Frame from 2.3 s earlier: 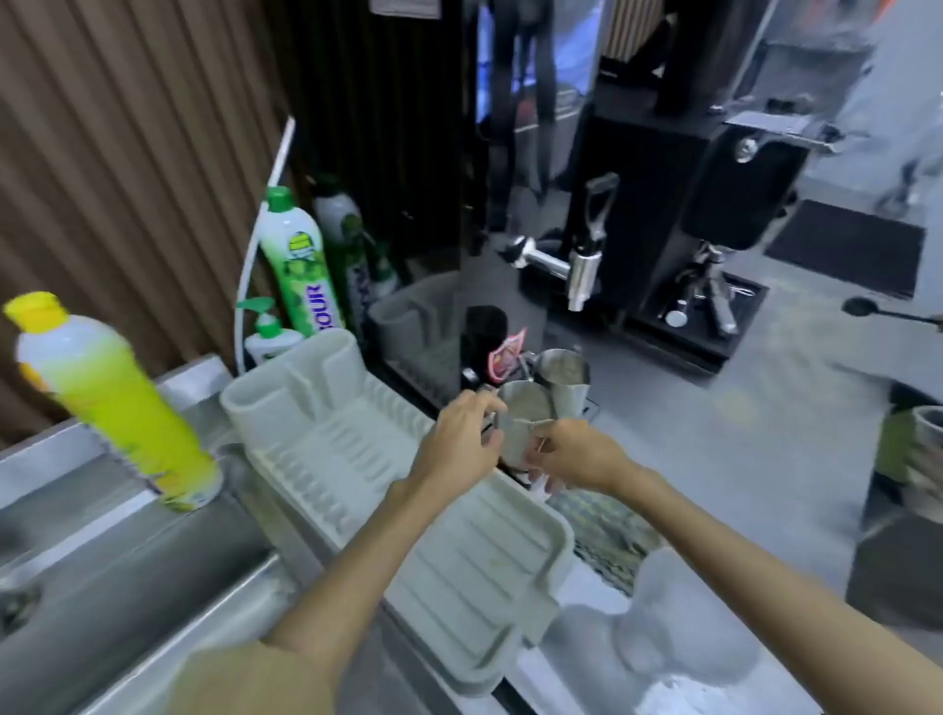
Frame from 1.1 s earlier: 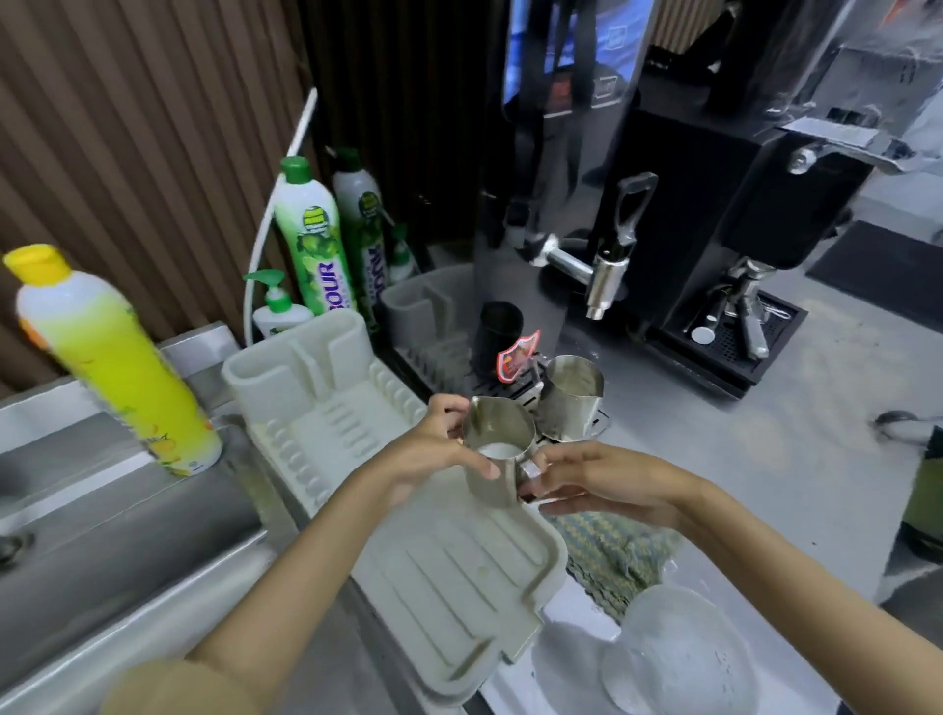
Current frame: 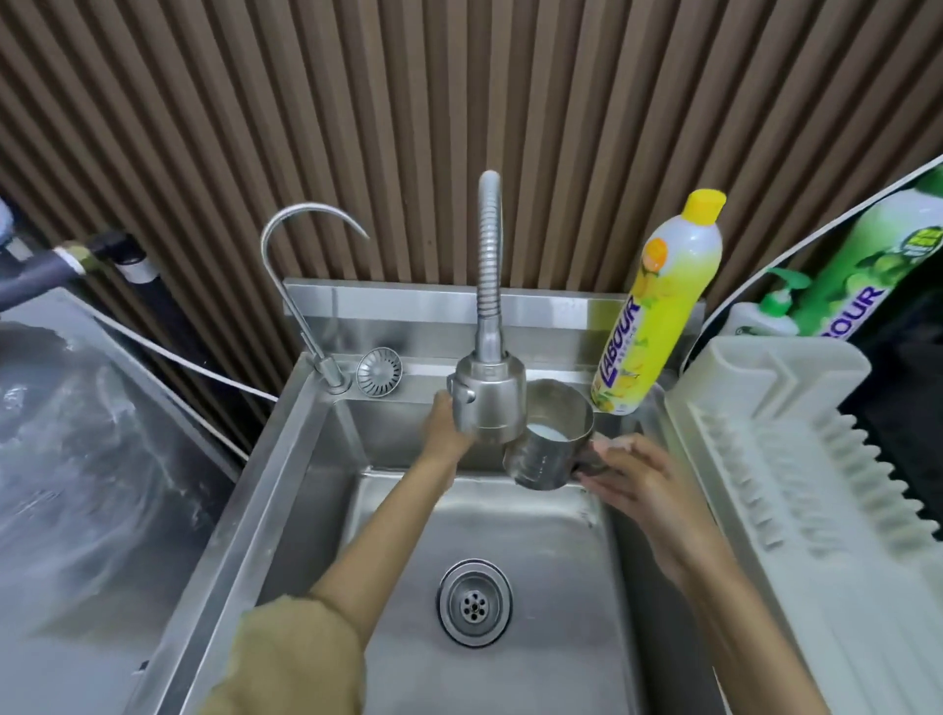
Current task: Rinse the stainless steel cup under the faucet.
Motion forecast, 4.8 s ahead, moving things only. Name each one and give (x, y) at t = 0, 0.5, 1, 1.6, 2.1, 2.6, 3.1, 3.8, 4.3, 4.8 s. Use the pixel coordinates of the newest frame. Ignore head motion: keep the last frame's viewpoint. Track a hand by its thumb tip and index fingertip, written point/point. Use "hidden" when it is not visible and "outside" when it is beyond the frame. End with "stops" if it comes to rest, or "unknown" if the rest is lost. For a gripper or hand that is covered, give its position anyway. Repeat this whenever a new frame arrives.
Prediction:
small stainless steel cup: (548, 435) (549, 433) (532, 455) (499, 506) (472, 472) (488, 455) (520, 474) (512, 502) (468, 485) (497, 456)
right hand: (591, 447)/(596, 458) (575, 451)/(579, 468) (567, 472)/(564, 486) (539, 480)/(550, 497) (521, 473)/(516, 490) (521, 474)/(534, 490) (559, 458)/(567, 465) (547, 478)/(560, 496) (514, 484)/(509, 504) (537, 469)/(544, 479)

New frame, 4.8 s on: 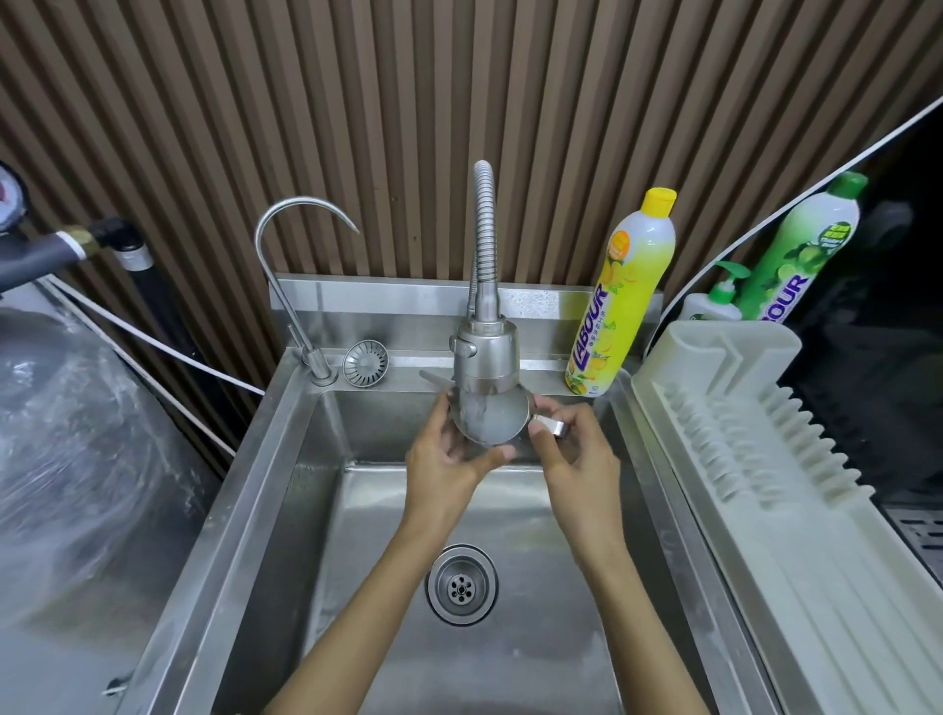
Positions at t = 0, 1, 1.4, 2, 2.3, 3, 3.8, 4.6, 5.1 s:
small stainless steel cup: (491, 417) (479, 432) (486, 447) (494, 429) (519, 390) (483, 481) (512, 449) (511, 431) (480, 469)
left hand: (518, 456)/(476, 386) (507, 452)/(453, 369) (511, 478)/(477, 457) (482, 489)/(471, 453) (486, 502)/(456, 447) (506, 473)/(466, 435) (525, 466)/(493, 426) (522, 461)/(496, 420) (510, 442)/(456, 406)
right hand: (527, 426)/(533, 434) (511, 444)/(519, 460) (510, 437)/(519, 433) (519, 451)/(497, 431) (531, 426)/(521, 423) (526, 444)/(538, 462) (539, 427)/(555, 435) (535, 415)/(549, 417) (527, 426)/(538, 447)

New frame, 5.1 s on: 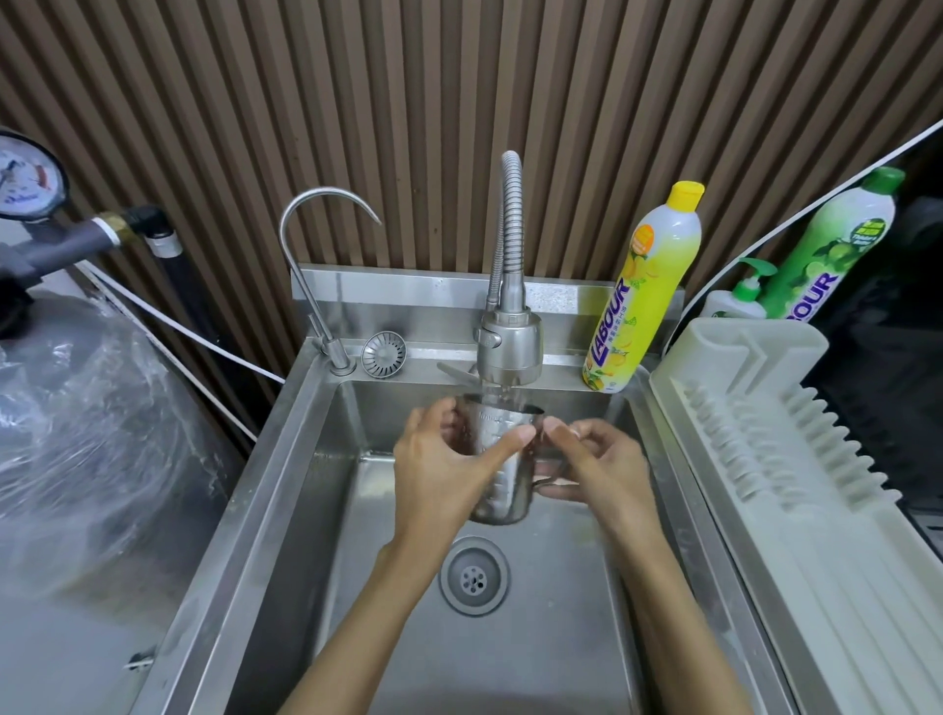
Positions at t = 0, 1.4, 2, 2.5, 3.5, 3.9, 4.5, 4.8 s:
small stainless steel cup: (500, 460) (484, 450) (486, 417) (524, 420) (493, 406) (471, 447) (497, 438) (504, 441)
left hand: (531, 434)/(476, 397) (534, 438)/(474, 410) (525, 442)/(461, 369) (540, 444)/(507, 392) (530, 440)/(474, 365) (435, 466)/(443, 446) (524, 426)/(504, 423) (538, 481)/(503, 411)
right hand: (547, 419)/(558, 440) (531, 432)/(532, 448) (522, 433)/(534, 451) (553, 405)/(565, 415) (538, 423)/(542, 440) (495, 422)/(492, 407) (502, 449)/(506, 389) (489, 436)/(534, 388)

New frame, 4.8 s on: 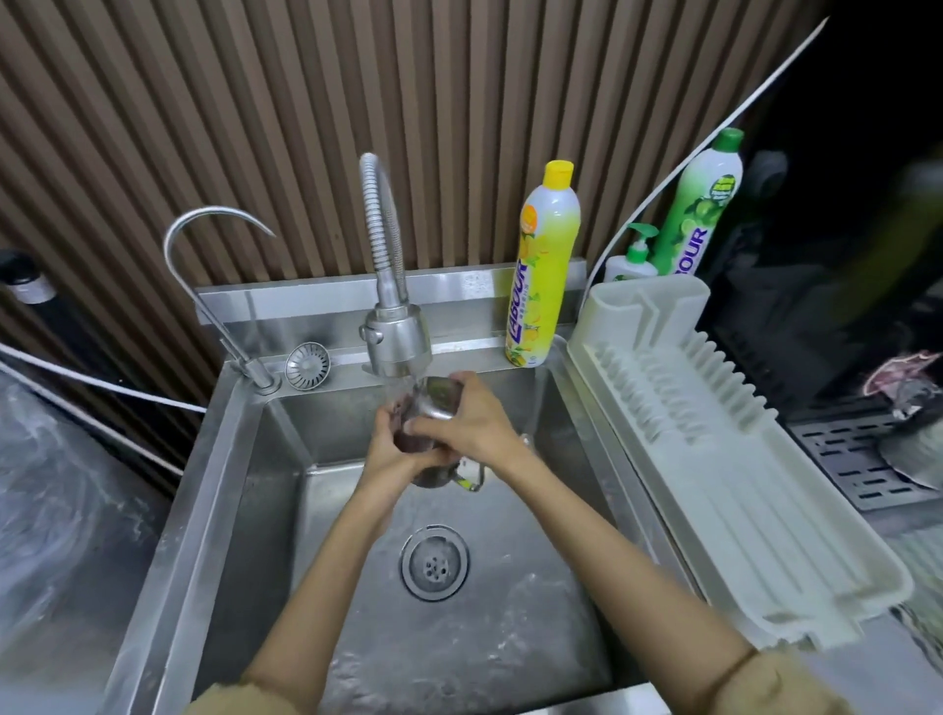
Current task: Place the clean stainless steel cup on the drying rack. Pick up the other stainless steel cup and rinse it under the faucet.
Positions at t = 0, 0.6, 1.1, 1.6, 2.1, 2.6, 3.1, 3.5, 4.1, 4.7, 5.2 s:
small stainless steel cup: (433, 429) (642, 368) (684, 381) (696, 370) (696, 380) stops
larger stainless steel cup: (919, 445) (919, 445) (919, 445) (919, 445) (912, 451) (913, 451) (862, 444) (594, 373) (416, 446) (415, 417) (422, 397)
left hand: (457, 460)/(421, 401) (637, 364)/(633, 340) (671, 383)/(694, 343) (763, 377)/(801, 364) outside outside outside/(887, 394) (648, 389)/(604, 339) (442, 426)/(387, 407) (440, 423)/(379, 372) (430, 420)/(385, 347)
right hand: (404, 426)/(447, 374) (643, 357)/(676, 326) (688, 385)/(708, 338) (806, 383)/(802, 368) outside outside/(942, 470) outside (671, 366)/(676, 370) (453, 410)/(452, 414) (447, 409)/(440, 420) (439, 406)/(439, 416)

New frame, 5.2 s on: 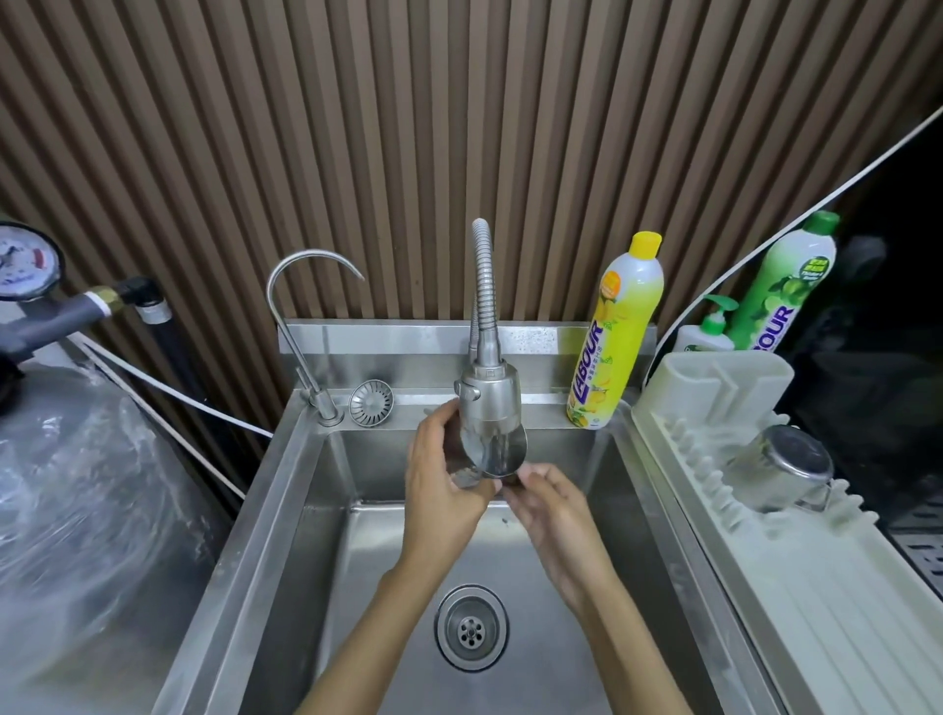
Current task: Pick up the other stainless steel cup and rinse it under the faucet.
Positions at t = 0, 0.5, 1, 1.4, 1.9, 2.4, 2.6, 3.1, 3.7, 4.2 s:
larger stainless steel cup: (485, 450) (514, 467) (481, 504) (487, 455) (514, 480) (472, 490) (520, 491) (467, 467) (483, 444) (498, 484)
left hand: (505, 480)/(469, 400) (533, 497)/(483, 450) (522, 477)/(455, 451) (511, 485)/(461, 424) (532, 499)/(476, 459) (517, 472)/(450, 432) (531, 488)/(480, 463) (509, 481)/(446, 423) (512, 479)/(466, 404) (511, 502)/(470, 475)
right hand: (514, 467)/(516, 478) (538, 459)/(540, 461) (524, 466)/(527, 482) (524, 468)/(536, 479) (538, 459)/(539, 464) (516, 465)/(510, 478) (537, 451)/(559, 475) (508, 473)/(505, 487) (518, 463)/(530, 476) (519, 464)/(523, 467)

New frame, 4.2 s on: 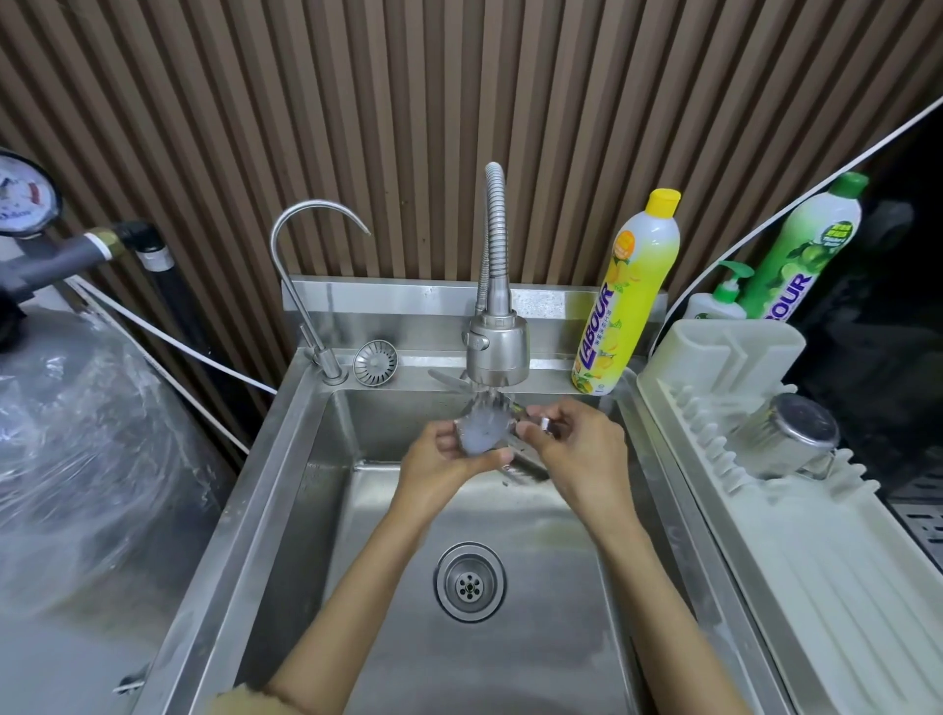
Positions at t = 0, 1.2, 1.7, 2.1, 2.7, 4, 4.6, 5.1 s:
larger stainless steel cup: (502, 438) (486, 409) (492, 452) (486, 400) (495, 399) (512, 443) (495, 468) (488, 399)
left hand: (515, 457)/(474, 432) (518, 463)/(467, 396) (524, 433)/(481, 402) (523, 430)/(472, 349) (526, 434)/(472, 366) (527, 447)/(482, 413) (519, 433)/(479, 417) (526, 413)/(472, 350)
right hand: (524, 421)/(528, 423) (519, 399)/(542, 403) (531, 416)/(548, 433) (518, 420)/(528, 435) (536, 412)/(553, 423) (544, 411)/(563, 428) (535, 424)/(549, 447) (527, 407)/(531, 423)

